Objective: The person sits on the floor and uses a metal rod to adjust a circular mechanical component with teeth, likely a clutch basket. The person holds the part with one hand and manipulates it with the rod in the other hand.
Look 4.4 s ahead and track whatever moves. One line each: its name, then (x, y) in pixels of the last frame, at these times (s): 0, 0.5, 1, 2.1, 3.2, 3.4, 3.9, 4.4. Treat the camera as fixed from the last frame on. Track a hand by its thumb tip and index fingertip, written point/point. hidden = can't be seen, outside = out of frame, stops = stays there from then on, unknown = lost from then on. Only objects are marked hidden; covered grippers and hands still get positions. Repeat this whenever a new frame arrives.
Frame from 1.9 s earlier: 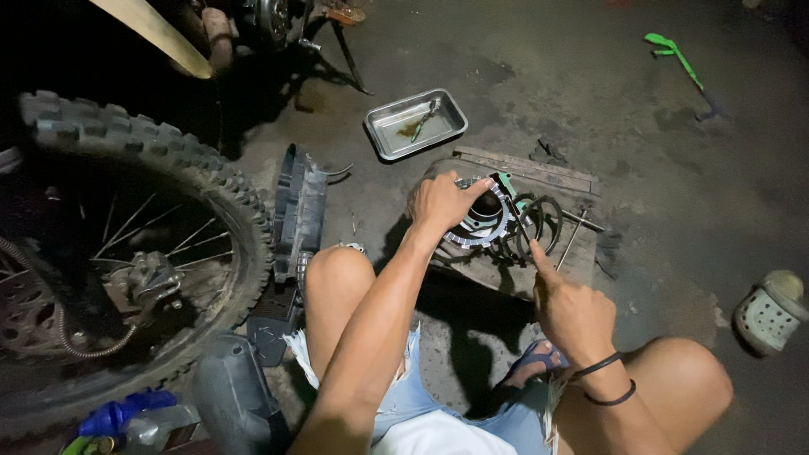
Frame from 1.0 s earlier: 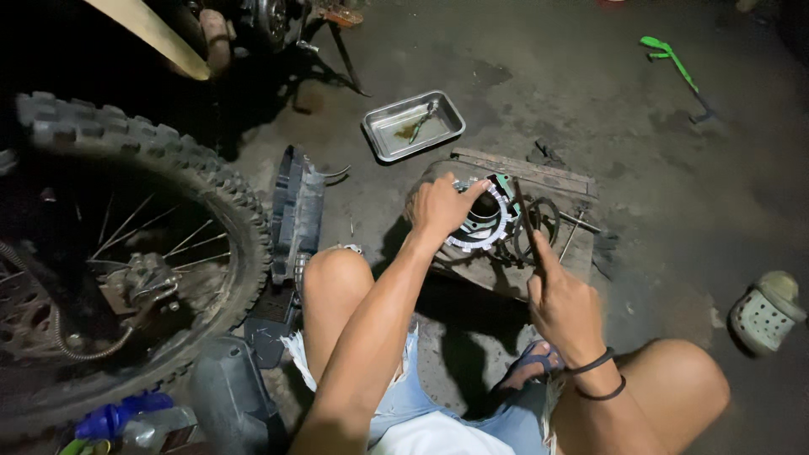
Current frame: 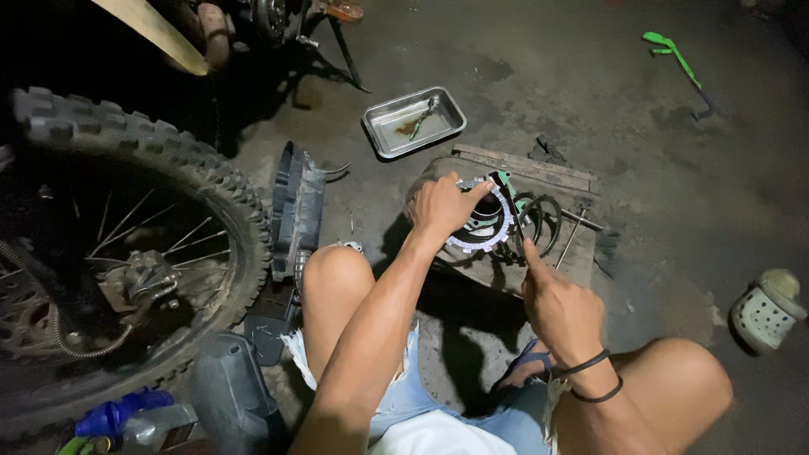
right hand: (533, 283)/(525, 244) (537, 290)/(529, 249) (538, 289)/(530, 246) (531, 284)/(522, 242) (534, 284)/(526, 244) (537, 289)/(528, 245) (535, 282)/(527, 243) (539, 299)/(535, 257)

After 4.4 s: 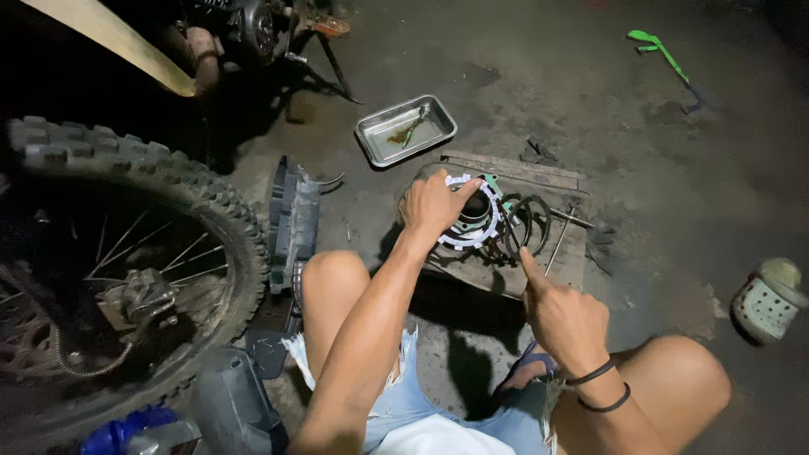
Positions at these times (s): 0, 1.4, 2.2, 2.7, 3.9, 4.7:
toothed silver clutch plate ring: (465, 212) (470, 236) (480, 247) (480, 248) (500, 229) (497, 274)
long thin dark metal blade: (513, 233) (528, 235) (528, 237) (531, 237) (565, 233) (555, 232)
left hand: (480, 185)/(451, 196) (447, 201)/(458, 198) (504, 241)/(510, 211) (485, 223)/(463, 226) (468, 214)/(468, 206) (478, 234)/(481, 230)
right hand: (531, 298)/(524, 257) (512, 263)/(513, 249) (512, 256)/(510, 259) (516, 256)/(515, 258) (534, 244)/(544, 230) (532, 244)/(529, 232)

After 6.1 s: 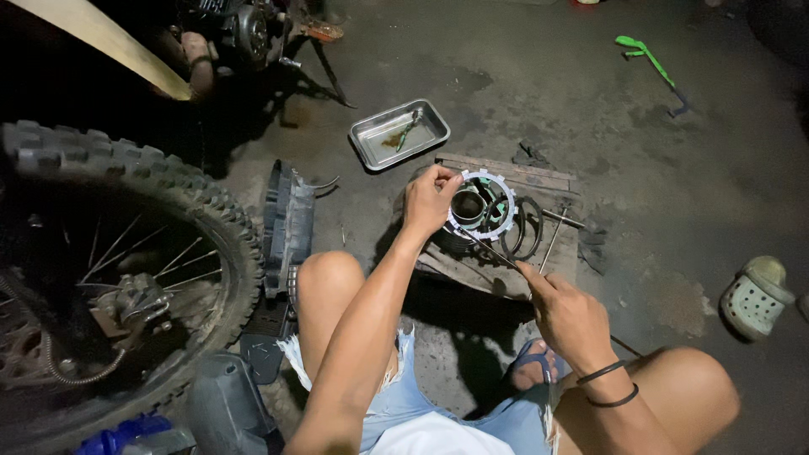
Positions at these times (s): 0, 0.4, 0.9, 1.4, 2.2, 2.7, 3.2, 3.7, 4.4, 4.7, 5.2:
long thin dark metal blade: (503, 258) (506, 253) (526, 252) (518, 251) (523, 250) (529, 251) stops
right hand: (539, 303)/(521, 269) (535, 288)/(524, 267) (546, 278)/(546, 266) (547, 286)/(535, 261) (562, 282)/(548, 263) (564, 278)/(548, 256) (564, 273)/(550, 258) (566, 279)/(552, 263) (574, 276)/(552, 264) (565, 279)/(549, 256) (562, 278)/(548, 258)

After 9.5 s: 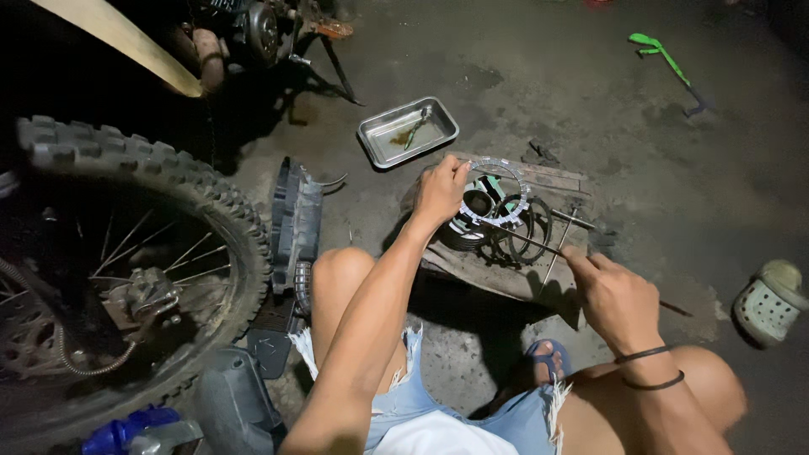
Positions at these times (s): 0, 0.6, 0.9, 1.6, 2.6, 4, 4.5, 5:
right hand: (582, 275)/(568, 262) (569, 281)/(559, 257) (578, 273)/(565, 259) (581, 284)/(567, 261) (568, 262)/(554, 246) (579, 263)/(566, 250) (573, 262)/(563, 254) (579, 271)/(566, 255)

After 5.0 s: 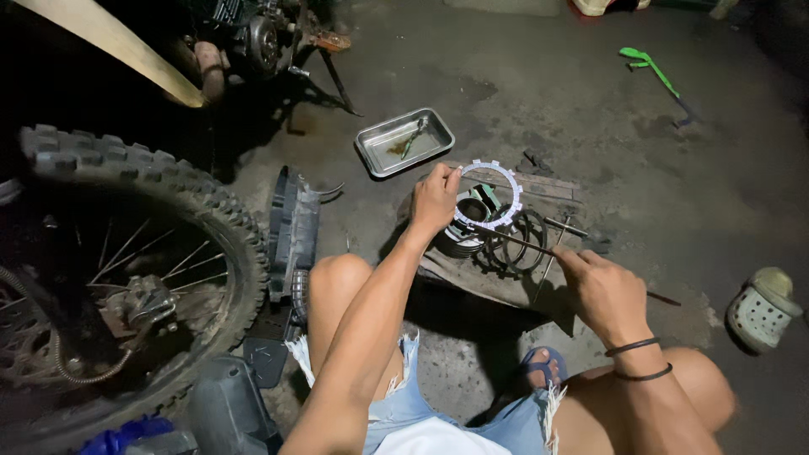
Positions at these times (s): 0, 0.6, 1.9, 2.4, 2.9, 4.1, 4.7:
toothed silver clutch plate ring: (485, 196) (486, 196) (487, 195) (484, 193) (473, 188) (463, 183) (472, 189)
long thin dark metal blade: (538, 249) (543, 249) (533, 249) (558, 236) (546, 238) (518, 249) (518, 260)
left hand: (459, 174)/(452, 183) (456, 174)/(452, 183) (458, 173)/(452, 181) (452, 173)/(450, 182) (447, 179)/(446, 187) (447, 189)/(442, 187) (461, 198)/(441, 173)
right hand: (572, 276)/(560, 261) (575, 274)/(565, 262) (562, 270)/(552, 258) (577, 259)/(571, 243) (561, 274)/(562, 257) (536, 291)/(529, 260) (536, 306)/(532, 269)

